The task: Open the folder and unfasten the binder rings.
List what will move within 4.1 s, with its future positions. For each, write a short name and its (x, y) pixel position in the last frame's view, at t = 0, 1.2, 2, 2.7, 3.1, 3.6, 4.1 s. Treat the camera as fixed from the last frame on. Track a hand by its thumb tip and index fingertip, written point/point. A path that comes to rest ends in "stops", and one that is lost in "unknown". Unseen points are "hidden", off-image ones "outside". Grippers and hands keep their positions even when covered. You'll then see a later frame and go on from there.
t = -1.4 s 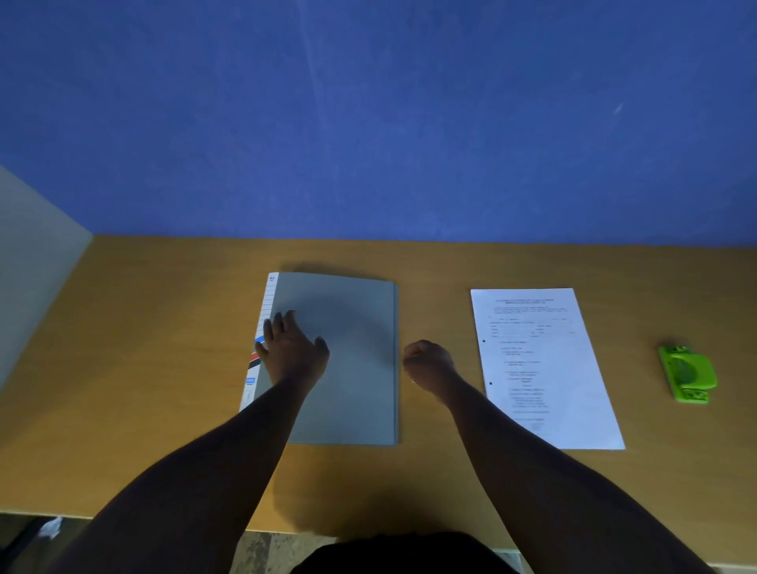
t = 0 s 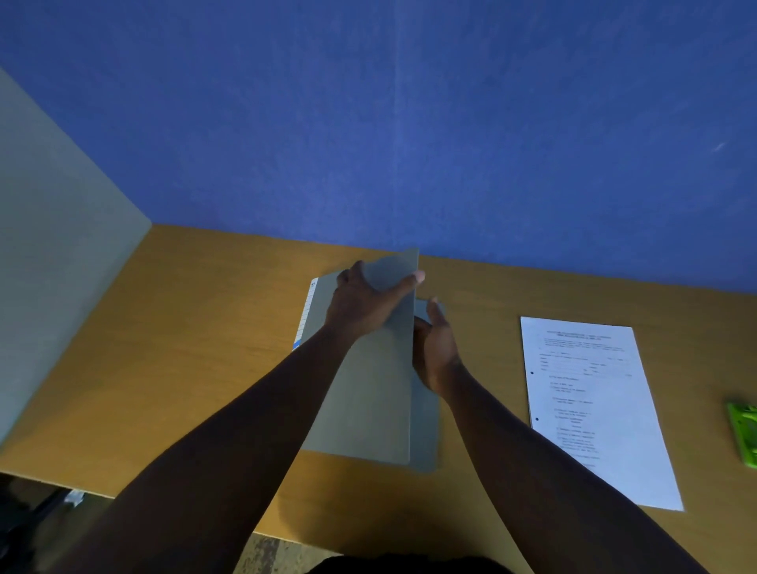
gray ring binder folder: (364, 367) (327, 368) (281, 361) (294, 366) (290, 366) (280, 360) (280, 353)
left hand: (422, 275)/(363, 261) (276, 262)/(281, 197) (243, 359)/(227, 315) (280, 374)/(266, 351) (282, 380)/(260, 350) (290, 396)/(284, 355) (295, 382)/(295, 354)
right hand: (431, 297)/(384, 318) (373, 387)/(385, 371) (374, 390)/(388, 383) (389, 393)/(388, 375) (386, 400)/(393, 380) (373, 394)/(382, 377) (354, 381)/(357, 366)

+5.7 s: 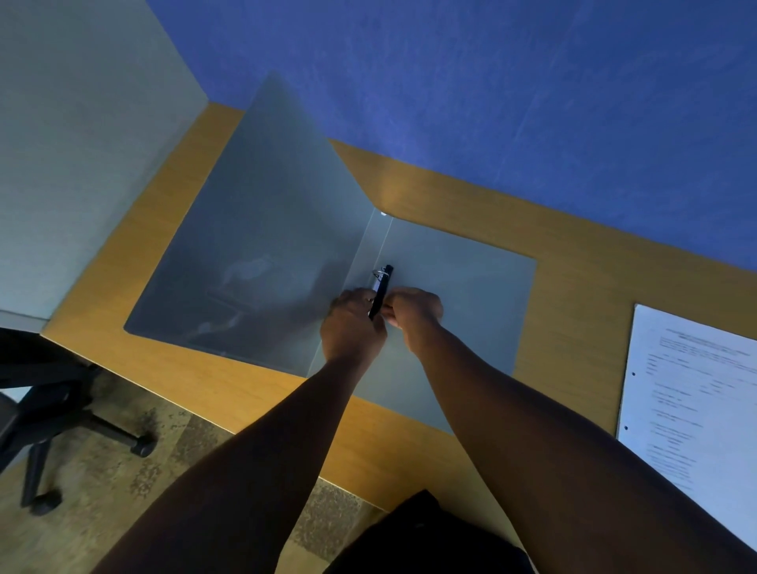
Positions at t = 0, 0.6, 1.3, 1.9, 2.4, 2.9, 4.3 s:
gray ring binder folder: (341, 288) (335, 288) (335, 289) (335, 285) (336, 291) (329, 293) (325, 293)
left hand: (374, 314)/(376, 296) (372, 300)/(373, 312) (368, 297)/(371, 306) (361, 285)/(360, 298) (376, 276)/(374, 269) (372, 267)/(371, 268) (365, 275)/(372, 272)
right hand: (385, 305)/(381, 302) (386, 299)/(379, 298) (379, 294)/(383, 289) (372, 293)/(368, 286) (388, 284)/(383, 272) (389, 278)/(381, 275) (398, 285)/(390, 272)

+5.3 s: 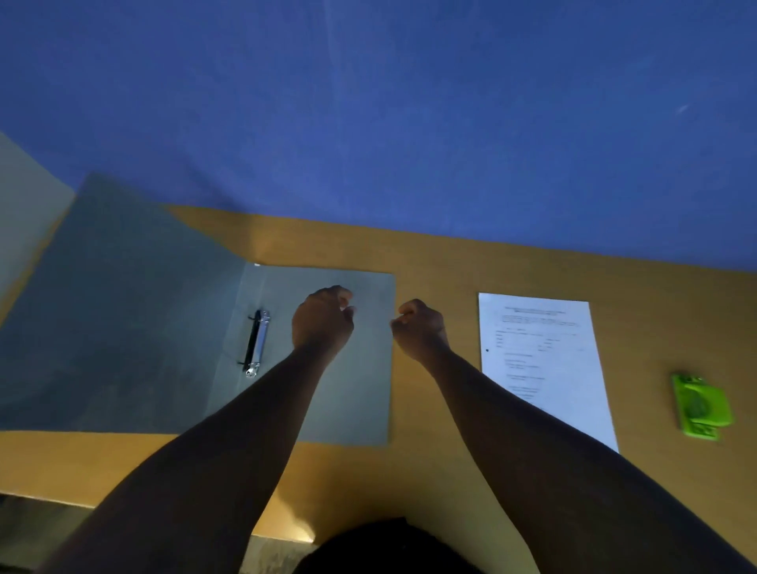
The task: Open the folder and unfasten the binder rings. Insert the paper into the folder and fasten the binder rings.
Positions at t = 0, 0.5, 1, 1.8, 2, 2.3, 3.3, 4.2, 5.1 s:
stack of hole-punched printed paper: (544, 368) (544, 368) (544, 368) (543, 382) (545, 382) (546, 382) (551, 378) (473, 358) (340, 343)
left hand: (349, 304)/(350, 294) (446, 351)/(447, 341) (491, 373)/(486, 373) (513, 374)/(492, 370) (516, 374)/(497, 369) (524, 374)/(513, 366) (522, 356)/(522, 345) (437, 344)/(432, 334) (272, 318)/(276, 319)
right hand: (399, 321)/(399, 311) (496, 344)/(497, 331) (554, 377)/(570, 362) (562, 385)/(577, 367) (564, 384)/(580, 366) (566, 385)/(580, 367) (595, 381)/(605, 366) (529, 353)/(523, 347) (390, 335)/(385, 329)

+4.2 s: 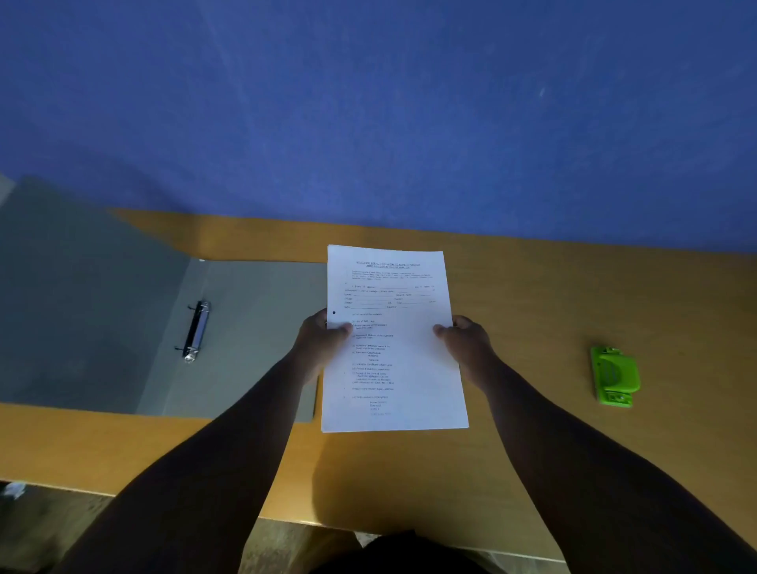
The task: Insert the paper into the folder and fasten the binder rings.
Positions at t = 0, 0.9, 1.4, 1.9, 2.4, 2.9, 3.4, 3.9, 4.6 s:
stack of hole-punched printed paper: (392, 336) (257, 326) (239, 322) (244, 320) (263, 322) (241, 321) (246, 322) (251, 326) (246, 329)
left hand: (349, 322)/(349, 314) (195, 303)/(202, 305) (182, 311)/(182, 319) (194, 308)/(189, 319) (200, 324)/(198, 319) (193, 307)/(192, 321) (204, 308)/(202, 315) (209, 316)/(207, 317) (194, 344)/(184, 347)
right hand: (438, 327)/(435, 323) (303, 314)/(301, 309) (282, 305)/(280, 300) (283, 303)/(280, 298) (304, 309)/(298, 303) (281, 307)/(278, 302) (285, 307)/(280, 302) (291, 308)/(286, 303) (287, 319)/(288, 316)

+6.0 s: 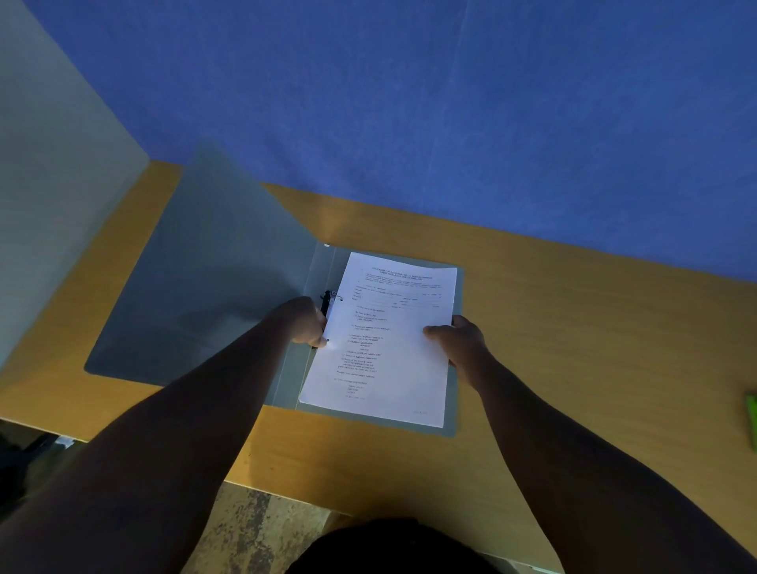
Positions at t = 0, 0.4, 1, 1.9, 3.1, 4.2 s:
left hand: (320, 338)/(318, 327) (324, 349)/(325, 334) (319, 327)/(320, 327) (333, 316)/(313, 301) (331, 298)/(322, 291) (332, 299)/(328, 293)
right hand: (426, 330)/(430, 321) (428, 329)/(431, 320) (425, 331)/(430, 320) (435, 337)/(446, 324) (343, 305)/(342, 298) (341, 311)/(338, 297)

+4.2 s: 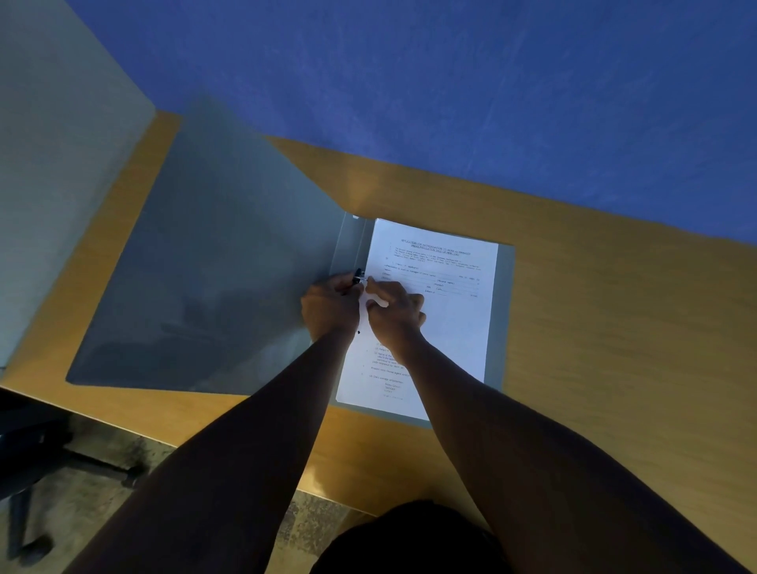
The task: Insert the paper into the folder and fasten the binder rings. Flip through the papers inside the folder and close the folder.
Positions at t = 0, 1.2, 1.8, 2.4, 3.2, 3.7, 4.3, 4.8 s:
left hand: (361, 282)/(357, 275) (362, 297)/(347, 297) (379, 295)/(353, 273) (350, 281)/(360, 277) (352, 273)/(357, 272) (350, 275)/(355, 272) (350, 277)/(355, 272) (372, 286)/(389, 258)
right hand: (371, 296)/(368, 279) (366, 294)/(367, 288) (381, 294)/(377, 282) (360, 299)/(383, 261) (358, 301)/(374, 268) (358, 309)/(371, 276) (365, 308)/(374, 273) (453, 311)/(466, 294)

